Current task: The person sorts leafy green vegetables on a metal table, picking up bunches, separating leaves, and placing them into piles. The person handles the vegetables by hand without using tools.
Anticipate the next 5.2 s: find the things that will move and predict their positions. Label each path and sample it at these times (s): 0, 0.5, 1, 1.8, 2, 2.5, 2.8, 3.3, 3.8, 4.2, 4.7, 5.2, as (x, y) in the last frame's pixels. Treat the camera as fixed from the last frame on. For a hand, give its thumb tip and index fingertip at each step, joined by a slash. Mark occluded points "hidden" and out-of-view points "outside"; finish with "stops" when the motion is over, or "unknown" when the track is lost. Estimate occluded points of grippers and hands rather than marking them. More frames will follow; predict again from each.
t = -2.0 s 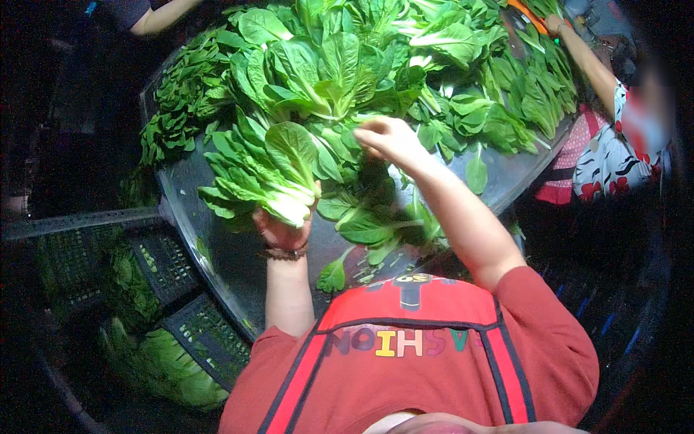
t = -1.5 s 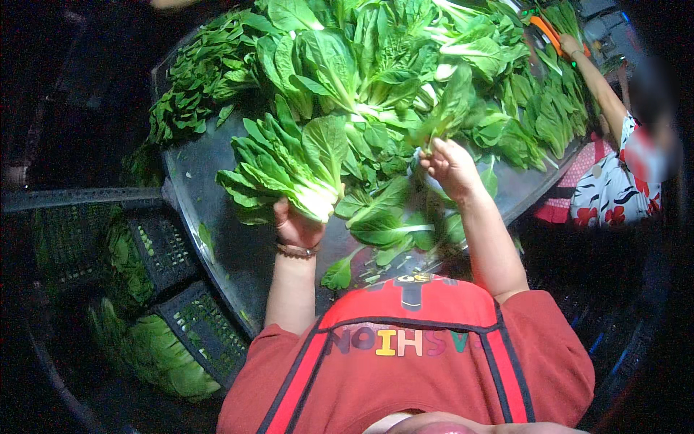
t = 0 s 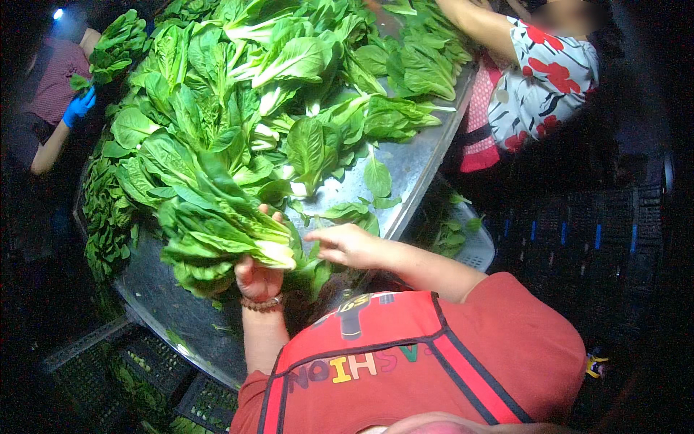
large bunch of bok choy: (222, 233) (332, 197) (466, 33) (306, 186) (297, 190) (305, 187) (336, 188) (442, 58) (426, 35) (439, 38) (425, 32) (423, 44)
left hand: (254, 259)/(257, 212) (348, 241)/(347, 214) (308, 221)/(260, 176) (305, 213)/(313, 189) (296, 221)/(305, 190) (320, 223)/(320, 192) (361, 225)/(359, 208) (332, 188)/(310, 151) (321, 200)/(319, 175) (324, 216)/(324, 191) stops
right hand: (324, 256)/(309, 233) (335, 259)/(326, 239) (453, 51)/(441, 52) (396, 90)/(391, 77) (443, 44)/(438, 37) (444, 178)/(440, 173) (395, 234)/(394, 172) (439, 101)/(449, 80) (430, 46)/(441, 25) (379, 56)/(385, 43) (432, 17)/(422, 13) (426, 44)/(433, 37)

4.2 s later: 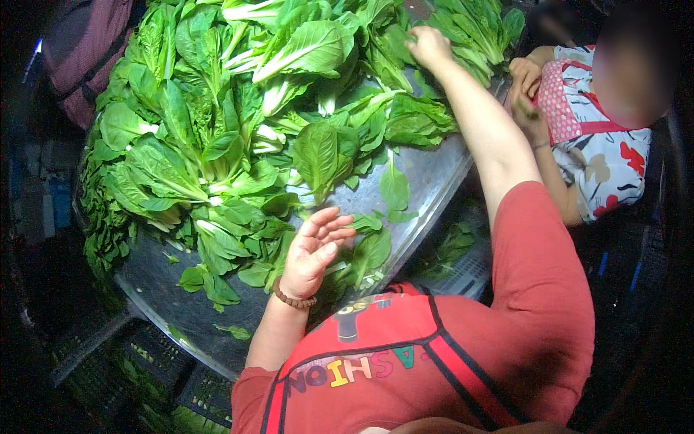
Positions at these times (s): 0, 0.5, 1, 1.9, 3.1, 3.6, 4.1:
large bunch of bok choy: (477, 35) (465, 27) (457, 37) (459, 49) hidden hidden hidden
left hand: (333, 247)/(334, 210) (329, 246)/(330, 213) (329, 238)/(330, 208) (320, 245)/(319, 217) (312, 267)/(313, 242) (329, 269)/(329, 243) (341, 283)/(332, 256)
right hand: (406, 45)/(414, 30) (479, 15)/(467, 6) (462, 38)/(469, 31) (432, 198)/(421, 183) (471, 85)/(487, 86) (458, 129)/(463, 114) (422, 151)/(421, 146)

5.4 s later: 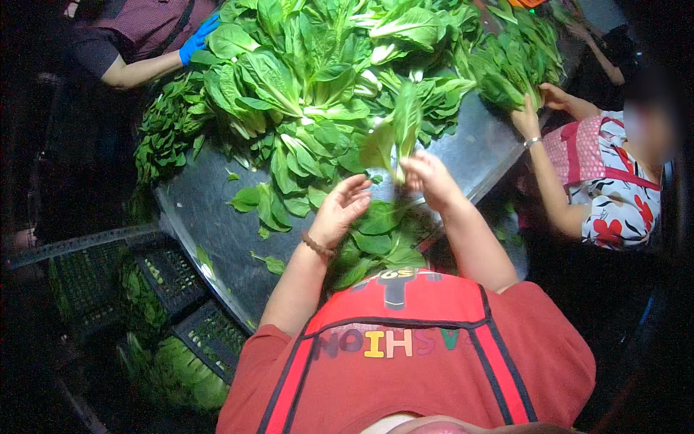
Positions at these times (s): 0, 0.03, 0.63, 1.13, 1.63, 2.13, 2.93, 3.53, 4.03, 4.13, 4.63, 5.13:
bunch of bok choy with pale stems: (395, 136) (391, 147) (314, 176) (291, 165) (289, 177) (325, 167) (295, 167) (327, 174) (345, 156) (330, 159) (337, 170) (334, 165)
left hand: (369, 203)/(368, 183) (371, 202)/(370, 179) (337, 174)/(343, 161) (297, 170)/(315, 164) (294, 176)/(320, 167) (337, 174)/(357, 166) (322, 179)/(325, 166) (372, 206)/(369, 187) (379, 181)/(391, 176) (362, 178)/(376, 175) (367, 184)/(378, 176) (359, 193)/(370, 174)
right hand: (401, 160)/(398, 164) (400, 171)/(396, 176) (400, 213)/(396, 185) (393, 116)/(385, 129) (393, 109)/(392, 115) (363, 182)/(372, 160) (391, 234)/(388, 226) (498, 100)/(496, 85) (413, 172)/(405, 158) (423, 151)/(417, 140) (397, 174)/(392, 181) (420, 64)/(428, 69)

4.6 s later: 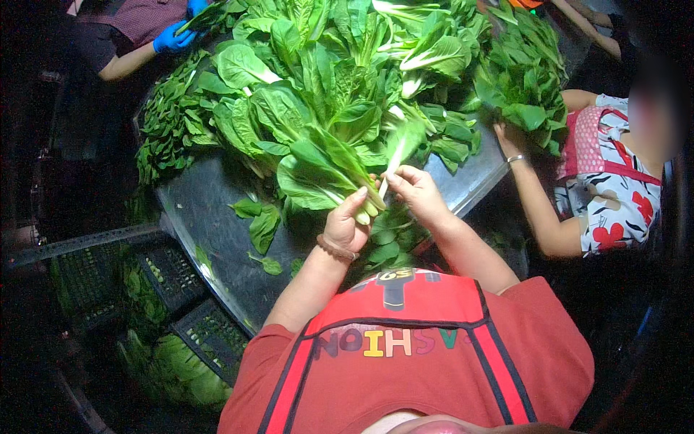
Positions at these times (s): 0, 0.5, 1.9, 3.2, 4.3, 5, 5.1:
bunch of bok choy with pale stems: (327, 174) (321, 167) (261, 178) (273, 182) (277, 182) (308, 165) (316, 165)
left hand: (359, 189)/(371, 181) (350, 196)/(361, 178) (274, 218)/(293, 186) (302, 197)/(306, 184) (286, 226)/(315, 187) (333, 197)/(354, 173) (335, 202)/(356, 180)
right hand: (388, 178)/(385, 186) (411, 70)/(421, 76) (365, 222)/(359, 201) (340, 188)/(335, 189) (424, 46)/(426, 44) (366, 189)/(365, 150) (366, 186)/(360, 162)

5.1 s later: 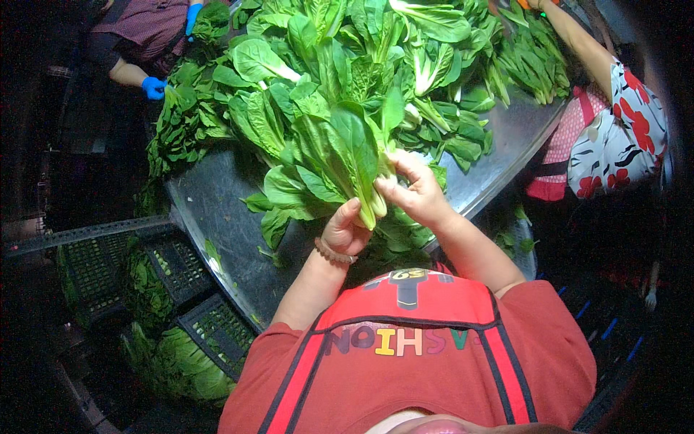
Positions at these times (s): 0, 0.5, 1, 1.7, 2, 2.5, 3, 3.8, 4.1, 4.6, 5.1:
bunch of bok choy with pale stems: (334, 163) (323, 152) (285, 149) (316, 152) (310, 162) (317, 157) (311, 145) (336, 139) (316, 139) (319, 137) (362, 135)
left hand: (353, 201)/(372, 179) (319, 192)/(347, 162) (294, 185)/(314, 159) (316, 202)/(339, 170) (333, 185)/(346, 166) (345, 187)/(360, 179) (324, 193)/(341, 166) (329, 192)/(357, 162) (328, 188)/(353, 153) (315, 194)/(341, 165) (362, 195)/(383, 173)
right hand: (383, 186)/(378, 161) (383, 205)/(373, 194) (412, 195)/(405, 174) (483, 121)/(474, 115) (452, 134)/(458, 125) (363, 212)/(358, 183) (446, 121)/(450, 113) (442, 157)/(431, 143) (390, 176)/(380, 157) (521, 135)/(527, 122) (405, 197)/(408, 175)

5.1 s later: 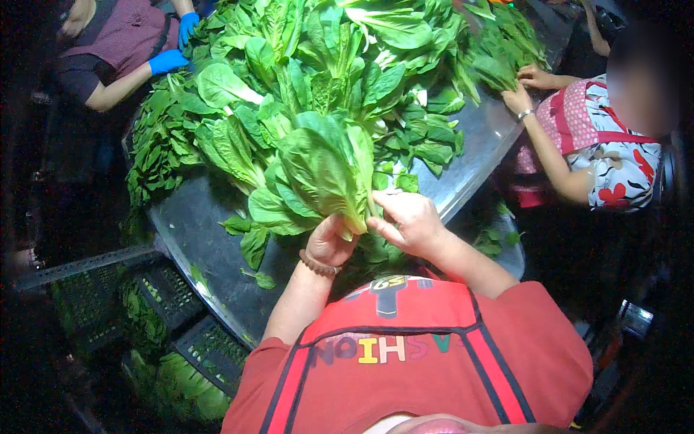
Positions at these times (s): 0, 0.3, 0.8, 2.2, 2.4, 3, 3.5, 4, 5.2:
bunch of bok choy with pale stems: (320, 174) (346, 163) (423, 115) (511, 51) (508, 57) (509, 65) (502, 66) stops
left hand: (331, 220)/(351, 195) (364, 219)/(370, 205) (405, 203)/(401, 169) (357, 208)/(353, 200) (362, 210)/(358, 201) (350, 216)/(347, 208) (322, 227)/(316, 218) (283, 186)/(271, 182) (348, 223)/(344, 212)
right hand: (372, 221)/(374, 197) (380, 233)/(376, 203) (383, 198)/(379, 176) (522, 84)/(533, 72) (526, 92)/(533, 76) (514, 103)/(519, 92) (456, 164)/(464, 143) (353, 212)/(349, 195) (363, 230)/(352, 203)

